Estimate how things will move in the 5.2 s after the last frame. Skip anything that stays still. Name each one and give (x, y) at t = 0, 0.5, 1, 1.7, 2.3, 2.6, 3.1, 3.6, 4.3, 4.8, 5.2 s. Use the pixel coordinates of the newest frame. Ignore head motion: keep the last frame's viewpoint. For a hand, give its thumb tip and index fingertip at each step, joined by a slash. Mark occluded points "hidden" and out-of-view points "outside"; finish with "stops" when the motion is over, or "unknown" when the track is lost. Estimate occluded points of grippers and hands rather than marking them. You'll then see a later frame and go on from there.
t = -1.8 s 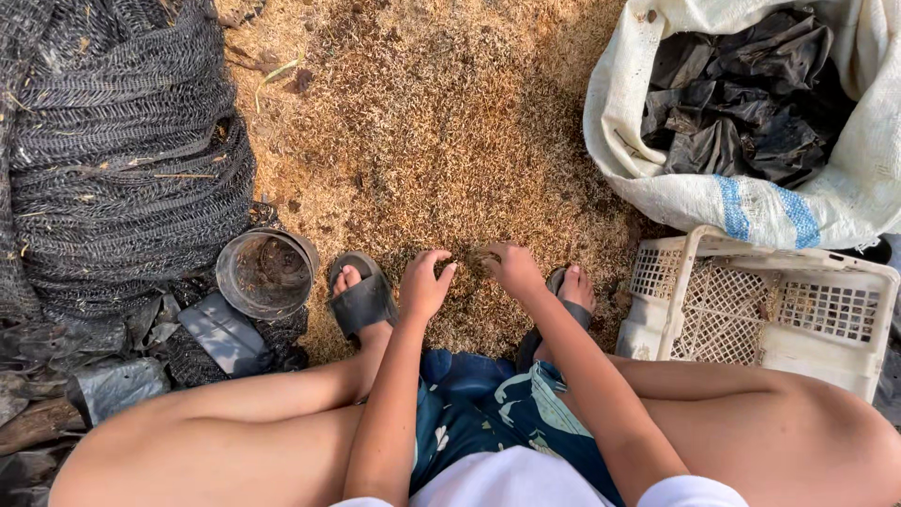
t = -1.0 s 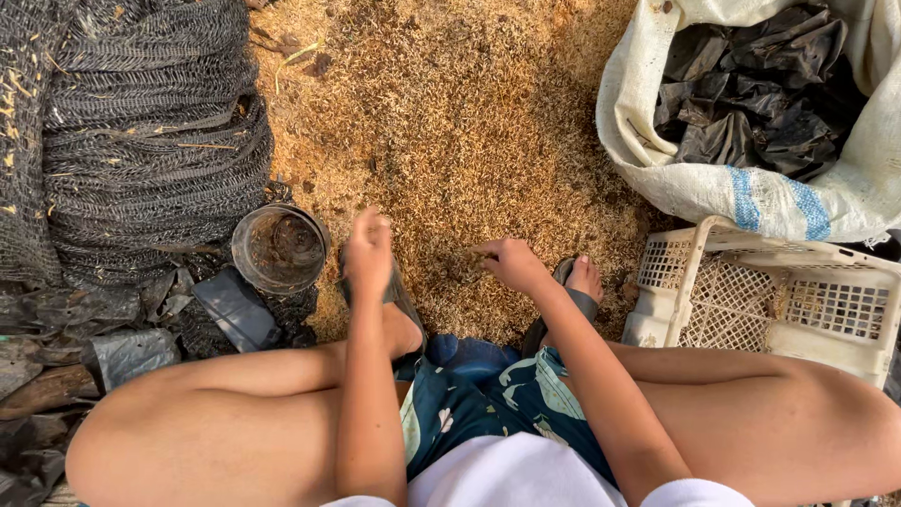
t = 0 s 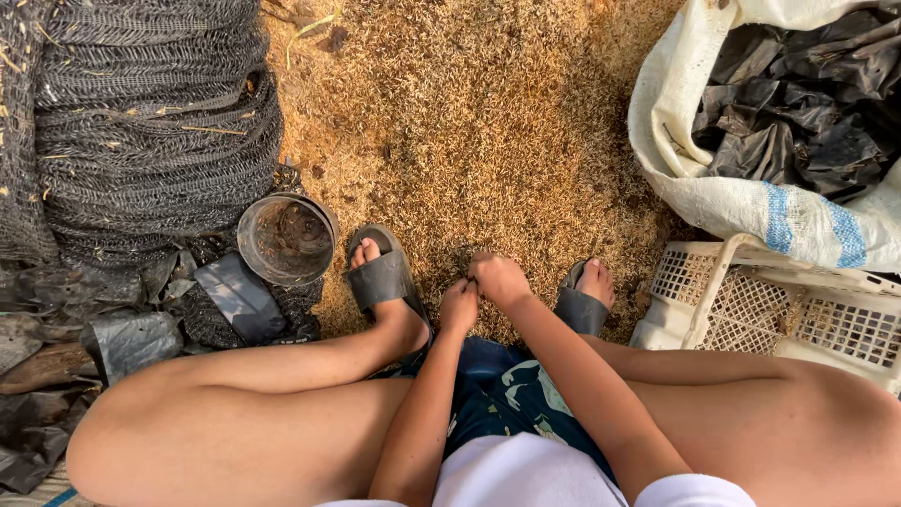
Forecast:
small black polybag filled with husk mix: (470, 269) (480, 270) (477, 278) (468, 261) (478, 260) (479, 258) (485, 268) (485, 261) (494, 264) (493, 268) (499, 271)
left hand: (472, 282)/(476, 293) (481, 279)/(490, 296) (491, 289)/(491, 306) (464, 254)/(454, 259) (471, 260)/(464, 264) (474, 258)/(468, 261) (467, 246)/(469, 244) (477, 250)/(480, 245) (491, 254)/(487, 253) (489, 260)/(491, 246) (490, 257)/(486, 245)
right hand: (479, 275)/(475, 274) (488, 277)/(481, 267) (486, 274)/(486, 273) (487, 293)/(472, 262) (485, 293)/(478, 267) (476, 292)/(477, 264) (480, 286)/(503, 266) (473, 307)/(484, 262) (486, 300)/(485, 268) (524, 267)/(526, 240) (529, 276)/(526, 262)

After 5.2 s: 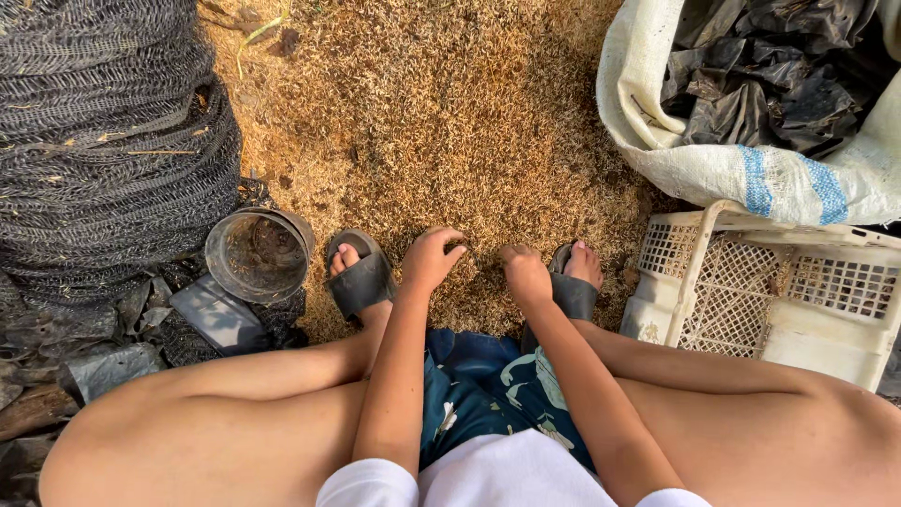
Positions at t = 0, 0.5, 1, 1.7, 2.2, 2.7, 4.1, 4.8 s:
small black polybag filled with husk mix: (476, 261) (453, 266) (455, 261) (448, 257) stops
left hand: (464, 247)/(460, 236) (444, 266)/(433, 273) (449, 267)/(442, 253) (439, 248)/(435, 236) (432, 254)/(426, 235) (433, 250)/(426, 232) (439, 241)/(433, 238) (451, 246)/(447, 242)
right hand: (507, 263)/(503, 248) (468, 267)/(463, 249) (469, 253)/(469, 239) (460, 274)/(458, 253) (461, 258)/(463, 243) (648, 145)/(608, 122) (468, 246)/(467, 238) (460, 286)/(458, 249)

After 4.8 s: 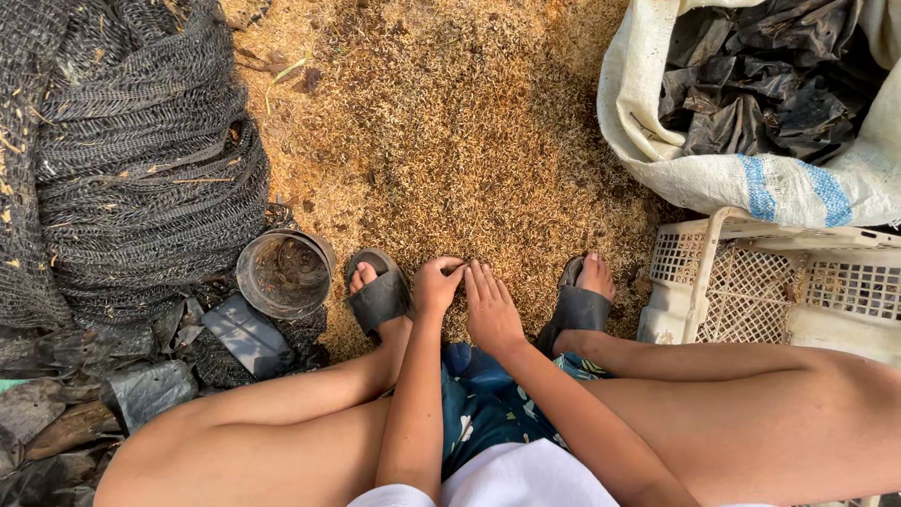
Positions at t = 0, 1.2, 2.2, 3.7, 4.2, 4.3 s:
left hand: (465, 264)/(461, 261) (458, 288)/(455, 299) (458, 266)/(452, 267) (445, 269)/(444, 281) (460, 277)/(455, 281) (463, 280)/(458, 284)
right hand: (476, 304)/(472, 267) (489, 278)/(488, 265) (485, 267)/(494, 261) (466, 317)/(456, 282) (478, 323)/(466, 279) (474, 338)/(468, 285)

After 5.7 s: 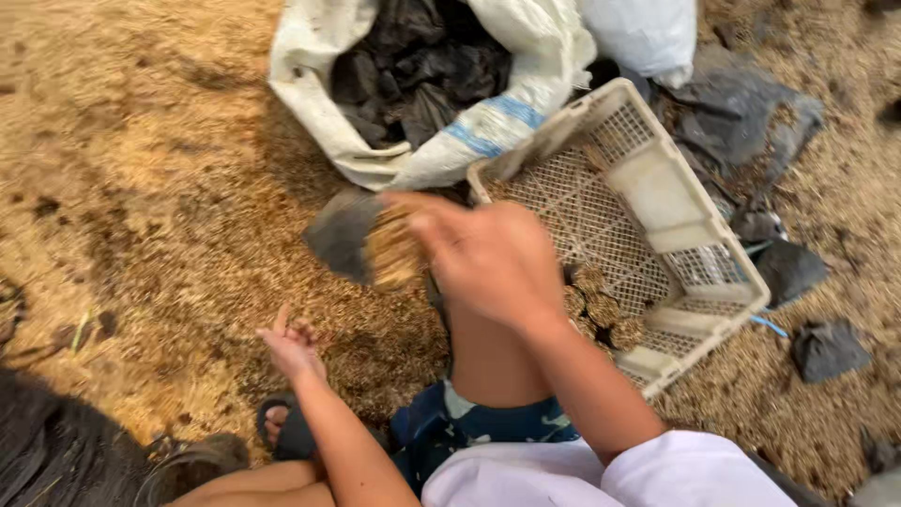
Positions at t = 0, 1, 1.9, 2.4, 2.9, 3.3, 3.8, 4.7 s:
small black polybag filled with husk mix: (366, 239) (559, 275) (548, 271) (553, 274) hidden hidden hidden hidden
empty crumpled black polybag: hidden hidden hidden hidden (425, 128) (423, 151) (276, 182) (285, 325)
left hand: (256, 329)/(287, 303) (316, 361)/(331, 362) (331, 356)/(341, 358) (336, 347)/(341, 346) (330, 365)/(310, 356) (322, 370)/(304, 368) (349, 377)/(332, 357) (249, 327)/(244, 332)
right hand: (426, 232)/(405, 212) (559, 269)/(569, 264) (547, 270)/(545, 253) (554, 249)/(558, 240) (446, 135)/(436, 126) (427, 125)/(423, 103) (353, 204)/(320, 189) (351, 296)/(336, 288)

